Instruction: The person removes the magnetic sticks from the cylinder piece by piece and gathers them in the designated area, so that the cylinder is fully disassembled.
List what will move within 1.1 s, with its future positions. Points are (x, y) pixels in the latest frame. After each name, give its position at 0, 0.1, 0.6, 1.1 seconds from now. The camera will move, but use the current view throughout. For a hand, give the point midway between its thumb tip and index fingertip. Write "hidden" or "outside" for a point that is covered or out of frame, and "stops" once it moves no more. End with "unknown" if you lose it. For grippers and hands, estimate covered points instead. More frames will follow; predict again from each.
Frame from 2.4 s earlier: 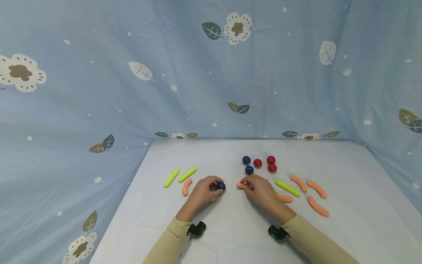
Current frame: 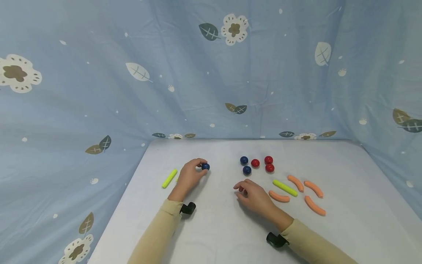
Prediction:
left hand: (205, 168) (203, 165) (200, 162) (199, 161)

